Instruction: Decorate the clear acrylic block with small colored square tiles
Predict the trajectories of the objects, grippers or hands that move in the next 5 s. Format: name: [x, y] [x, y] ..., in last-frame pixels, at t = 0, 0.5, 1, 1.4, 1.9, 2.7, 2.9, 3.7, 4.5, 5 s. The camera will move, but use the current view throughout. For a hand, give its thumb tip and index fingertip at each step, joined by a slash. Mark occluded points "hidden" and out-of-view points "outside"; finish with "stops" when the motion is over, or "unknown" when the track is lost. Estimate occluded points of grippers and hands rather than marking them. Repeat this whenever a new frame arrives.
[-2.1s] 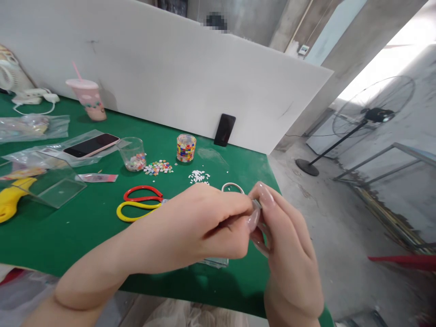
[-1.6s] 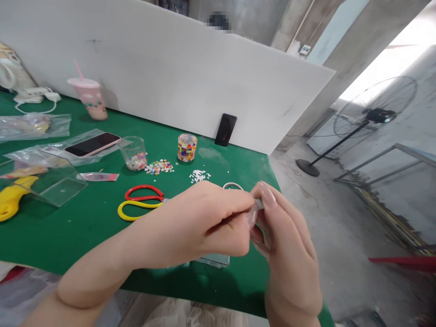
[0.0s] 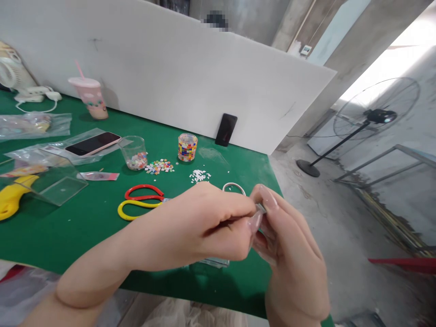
small square mosaic tile: [261, 208] [256, 206] [259, 208] [258, 208] [261, 208] [257, 209] [257, 206] hidden [279, 241] [281, 235]
left hand: [237, 222]/[233, 244] [226, 220]/[222, 232] [227, 225]/[225, 238] [226, 223]/[223, 239] [223, 223]/[223, 237] [228, 219]/[225, 236] [231, 221]/[225, 236] [242, 235]/[233, 263] [274, 252]/[267, 290] [269, 257]/[257, 291]
right hand: [261, 186]/[260, 232] [255, 193]/[245, 214] [262, 193]/[253, 216] [262, 194]/[260, 228] [272, 212]/[259, 217] [262, 203]/[245, 195] [262, 196]/[249, 194] unknown

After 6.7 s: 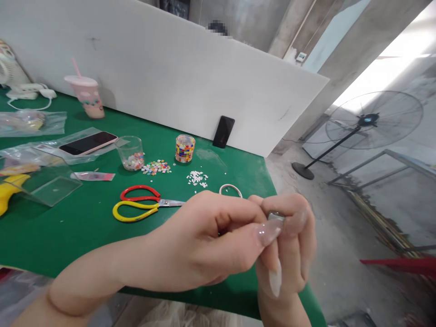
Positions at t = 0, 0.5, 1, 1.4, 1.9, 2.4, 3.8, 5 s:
small square mosaic tile: [276, 219] [274, 214] [264, 215] [262, 220] [263, 220] [257, 217] [254, 220] [257, 222]
left hand: [276, 227]/[262, 279] [273, 210]/[262, 271] [244, 230]/[236, 258] [236, 235]/[226, 264] [250, 235]/[240, 264] [248, 231]/[231, 250] [238, 230]/[233, 246] [236, 229]/[234, 249]
right hand: [293, 216]/[251, 225] [277, 210]/[245, 220] [274, 205]/[243, 233] [268, 207]/[257, 247] [271, 200]/[246, 242] [252, 202]/[260, 244] [252, 204]/[269, 243] [252, 208]/[258, 246]

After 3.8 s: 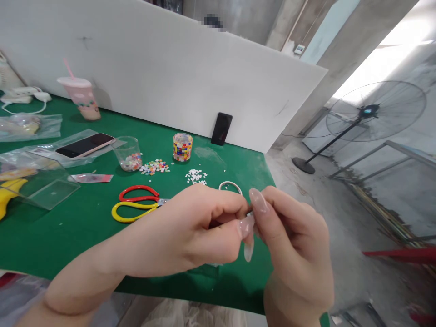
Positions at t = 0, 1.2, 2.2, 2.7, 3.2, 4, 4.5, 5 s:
small square mosaic tile: [250, 217] [252, 219] [260, 216] [269, 225] [279, 237] [261, 222] [264, 226] [241, 203]
left hand: [234, 228]/[229, 245] [232, 227]/[229, 248] [271, 225]/[246, 260] [268, 241]/[232, 255] [317, 286]/[241, 244] [242, 221]/[236, 236] [230, 204]/[226, 215] [192, 176]/[188, 175]
right hand: [247, 201]/[265, 240] [247, 205]/[254, 243] [269, 192]/[264, 243] [275, 202]/[254, 228] [277, 203]/[274, 248] [257, 195]/[245, 223] [262, 194]/[267, 235] [239, 179]/[251, 210]

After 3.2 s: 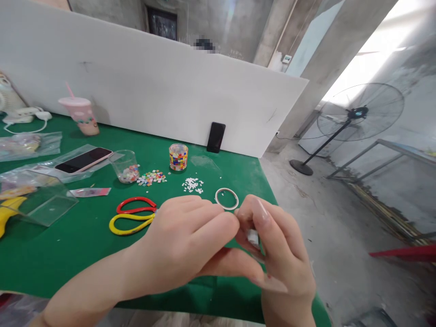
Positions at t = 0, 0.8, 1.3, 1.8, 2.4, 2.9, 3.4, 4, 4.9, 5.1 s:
small square mosaic tile: [253, 237] [242, 226] [244, 229] [227, 209] hidden hidden hidden hidden hidden hidden
left hand: [277, 275]/[223, 246] [225, 225]/[222, 241] [215, 211]/[212, 221] [188, 185]/[184, 184] [213, 228]/[196, 229] [203, 220]/[200, 233] [208, 238]/[202, 226] [200, 235]/[201, 225] [200, 237]/[203, 229] [199, 236]/[199, 228]
right hand: [249, 208]/[251, 248] [238, 201]/[230, 228] [240, 201]/[249, 237] [224, 187]/[237, 216] [210, 204]/[213, 226] [218, 217]/[217, 241] [231, 226]/[230, 244] [227, 219]/[223, 214] [220, 220]/[221, 211] [218, 220]/[219, 210]

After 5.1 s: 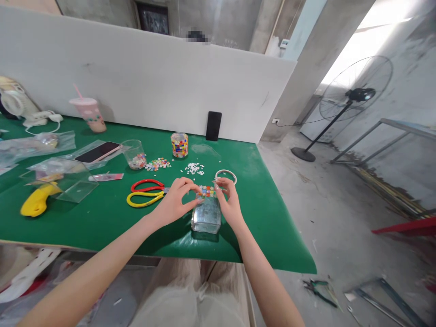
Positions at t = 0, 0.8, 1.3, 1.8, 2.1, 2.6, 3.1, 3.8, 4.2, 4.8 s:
clear acrylic block with colored tiles: [206, 211] [207, 212] [208, 213] [207, 214] [207, 213] [209, 214] [211, 221] stops
left hand: [201, 199]/[200, 194] [201, 198]/[202, 196] [209, 201]/[201, 197] [208, 197]/[205, 204] [209, 198]/[205, 201] [201, 198]/[198, 187] [212, 205]/[205, 192] [214, 219]/[211, 198] [214, 223]/[213, 203] [214, 221]/[214, 197]
right hand: [216, 188]/[217, 181] [212, 191]/[213, 182] [218, 187]/[213, 183] [220, 187]/[212, 184] [217, 188]/[213, 185] [230, 185]/[218, 194] [238, 196]/[220, 197] [238, 194]/[216, 199] [235, 194]/[214, 199] [233, 197]/[216, 195]

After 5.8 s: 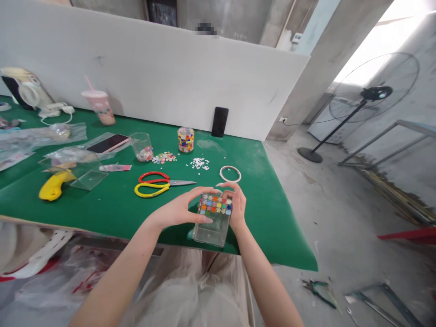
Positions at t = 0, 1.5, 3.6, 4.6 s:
clear acrylic block with colored tiles: [213, 219] [212, 218] [213, 216] [229, 218]
left hand: [212, 223]/[218, 193] [216, 220]/[213, 202] [238, 197]/[229, 194] [177, 166]/[177, 166]
right hand: [236, 189]/[221, 188] [236, 187]/[220, 188] [230, 182]/[223, 179] [250, 199]/[211, 196]

